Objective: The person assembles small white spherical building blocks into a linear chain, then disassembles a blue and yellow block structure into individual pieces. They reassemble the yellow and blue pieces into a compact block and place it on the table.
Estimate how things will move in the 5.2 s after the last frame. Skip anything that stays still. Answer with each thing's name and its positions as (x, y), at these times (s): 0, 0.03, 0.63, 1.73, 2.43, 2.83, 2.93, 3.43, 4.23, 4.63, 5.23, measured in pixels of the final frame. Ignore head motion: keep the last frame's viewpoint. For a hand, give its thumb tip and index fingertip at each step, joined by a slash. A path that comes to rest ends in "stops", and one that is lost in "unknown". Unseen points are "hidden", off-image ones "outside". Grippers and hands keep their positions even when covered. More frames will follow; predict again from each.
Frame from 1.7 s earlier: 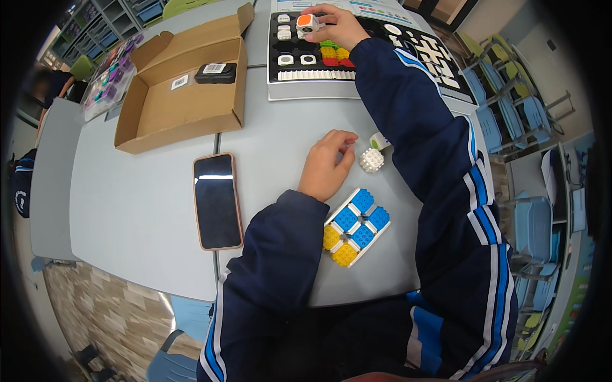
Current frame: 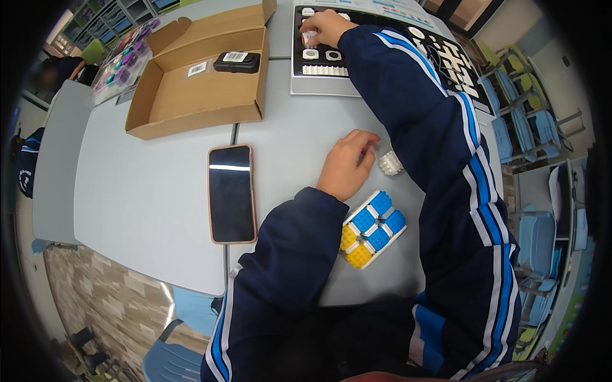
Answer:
white cube module with green face: hidden hidden hidden (407, 147) (400, 103) (345, 30) (349, 25) (343, 14) (337, 23) (339, 27) (328, 37)
right hand: (307, 42)/(303, 31) (306, 40)/(303, 29) (307, 36)/(302, 23) (409, 156)/(397, 138) (402, 111)/(392, 85) (343, 39)/(333, 24) (339, 34)/(333, 20) (339, 28)/(335, 7) (330, 8)/(340, 21) (326, 17)/(337, 25) (319, 28)/(331, 22)

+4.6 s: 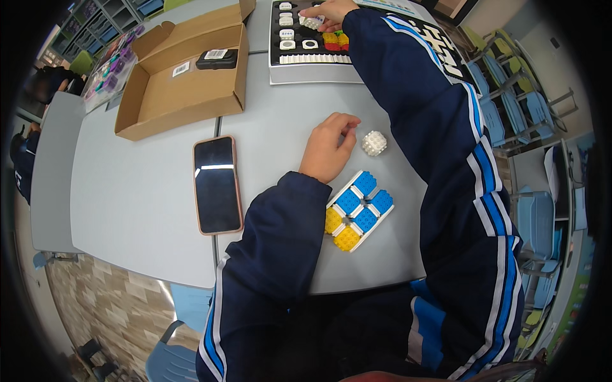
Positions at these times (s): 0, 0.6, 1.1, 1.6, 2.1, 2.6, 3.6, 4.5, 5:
white cube module with green face: (311, 21) (302, 32) (298, 35) (308, 34) stops
white studded ball block: (374, 143) (374, 143) (374, 143) (374, 143) (374, 143) (364, 135) (353, 140) (347, 144) (349, 145)
white studded ball block: (402, 115) (402, 115) (402, 115) (402, 115) (402, 115) (402, 115) (374, 112) (366, 124) (363, 123)
white studded ball block: (410, 134) (410, 134) (410, 134) (410, 134) (410, 134) (401, 132) (378, 135) (367, 145) (364, 144)
white studded ball block: (427, 135) (427, 135) (427, 135) (427, 135) (427, 135) (420, 124) (396, 124) (387, 133) (385, 134)
gray studded ball block: (378, 89) (378, 89) (378, 89) (378, 89) (378, 89) (378, 89) (369, 94) (363, 104) (362, 104)
gray studded ball block: hidden hidden hidden hidden (428, 153) (414, 145) (397, 145) (391, 157) (390, 159)
left hand: (350, 135)/(356, 123) (351, 133)/(357, 123) (349, 134)/(355, 124) (352, 135)/(357, 124) (366, 157)/(366, 131) (357, 149)/(353, 129) (366, 157)/(343, 100) (363, 157)/(351, 103) (364, 159)/(354, 102)
right hand: (298, 13)/(310, 20) (293, 25)/(305, 18) (287, 27)/(304, 22) (315, 18)/(320, 16) (420, 158)/(430, 141) (402, 128)/(415, 100) (381, 124)/(376, 96) (373, 136)/(367, 111) (374, 133)/(367, 113)

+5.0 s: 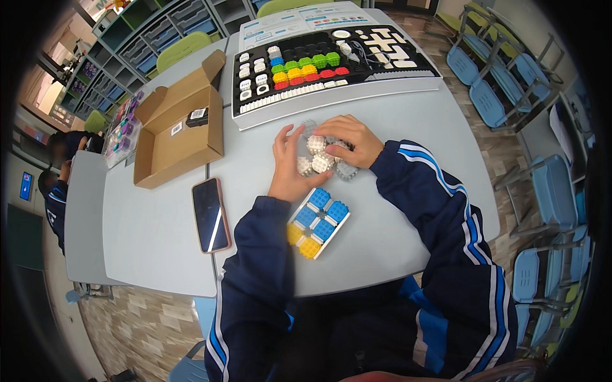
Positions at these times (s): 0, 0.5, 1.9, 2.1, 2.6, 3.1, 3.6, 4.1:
white studded ball block: (305, 166) (306, 166) (304, 166) (304, 166) (304, 166) (304, 166) (306, 166) (298, 153)
gray studded ball block: hidden hidden (356, 139) (357, 138) (355, 133) (353, 129) (358, 129) (361, 118)
gray studded ball block: (346, 170) (347, 169) (347, 169) (347, 169) (347, 169) (347, 169) (347, 169) (347, 153)
left hand: (329, 174)/(306, 128) (331, 176)/(311, 134) (300, 147)/(298, 137) (296, 145)/(297, 138) (317, 160)/(311, 138) (318, 168)/(316, 145) (330, 174)/(320, 133) (314, 152)/(302, 122)
right hand: (329, 151)/(319, 135) (332, 134)/(331, 127) (362, 123)/(356, 125) (368, 117)/(358, 119) (344, 138)/(340, 130) (340, 146)/(337, 138) (332, 190)/(324, 143) (328, 172)/(325, 123)

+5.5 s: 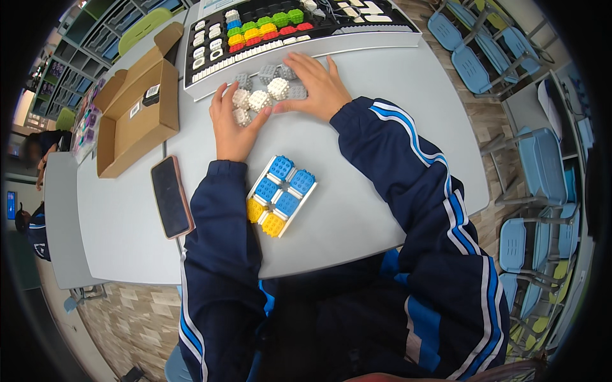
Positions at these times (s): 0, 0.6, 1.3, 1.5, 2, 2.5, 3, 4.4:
white studded ball block: (241, 117) (244, 114) (225, 113) (227, 103) (250, 97) (243, 98) (238, 98) (244, 99)
white studded ball block: (242, 98) (244, 96) (244, 96) (244, 96) (268, 90) (267, 91) (257, 92) (258, 92)
white studded ball block: (259, 100) (274, 103) (274, 103) (274, 103) (274, 103) (274, 103) (271, 105) (287, 84)
white studded ball block: (278, 89) (279, 87) (279, 87) (279, 87) (289, 86) (288, 87) hidden (296, 82)
gray studded ball block: (288, 71) (292, 72) (291, 72) (287, 72) (274, 71) stops
gray studded ball block: (296, 92) (298, 93) (310, 68) (305, 66) (293, 66) stops
left hand: (269, 111)/(239, 84) (244, 129)/(224, 95) (225, 124)/(209, 106) (229, 114)/(216, 100) (251, 110)/(238, 95) (247, 107)/(224, 88) (249, 104)/(220, 87) (260, 105)/(248, 91)
right hand: (278, 112)/(288, 58) (304, 107)/(305, 78) (314, 80)/(318, 61) (308, 78)/(312, 53) (306, 90)/(297, 58) (294, 106)/(277, 83) (275, 115)/(265, 94) (299, 93)/(292, 74)

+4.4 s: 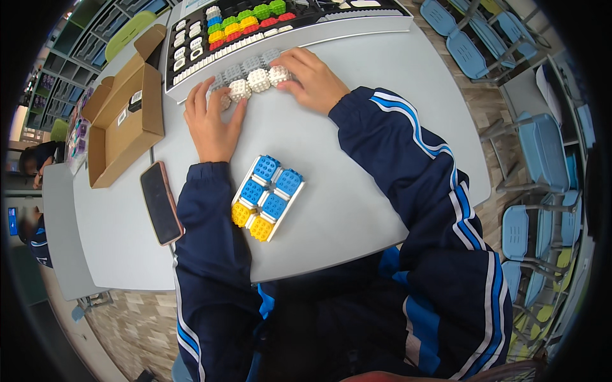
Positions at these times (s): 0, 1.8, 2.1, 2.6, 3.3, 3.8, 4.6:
left hand: (241, 102)/(227, 90) (241, 105)/(206, 92) (238, 101)/(206, 89) (238, 99)/(206, 88) (230, 102)/(209, 95) (230, 104)/(214, 88) (246, 95)/(217, 87)
right hand: (282, 86)/(273, 67) (266, 94)/(272, 58) (265, 90)/(271, 53) (264, 89)/(270, 54) (262, 89)/(272, 51) (262, 90)/(264, 57) (263, 90)/(266, 56)

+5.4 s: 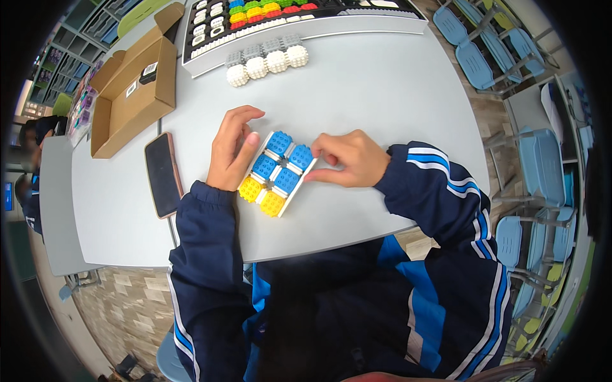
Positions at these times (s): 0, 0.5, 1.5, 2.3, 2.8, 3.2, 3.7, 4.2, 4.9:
blue and yellow block structure: (276, 174) (300, 119) (300, 117) (297, 115) (288, 110) (289, 108) (296, 114) (294, 115) (291, 113)
left hand: (254, 133)/(256, 115) (275, 93)/(259, 94) (271, 104)/(266, 122) (266, 103)/(264, 123) (266, 103)/(266, 119) (262, 101)/(273, 114) (269, 109)/(287, 112) (266, 114)/(284, 115) (268, 109)/(276, 101)
right hand: (315, 174)/(316, 148) (317, 84)/(325, 98) (318, 93)/(325, 100) (316, 90)/(323, 95) (317, 86)/(316, 95) (317, 80)/(312, 99) (324, 79)/(304, 94) (321, 81)/(302, 97) (318, 82)/(313, 99)

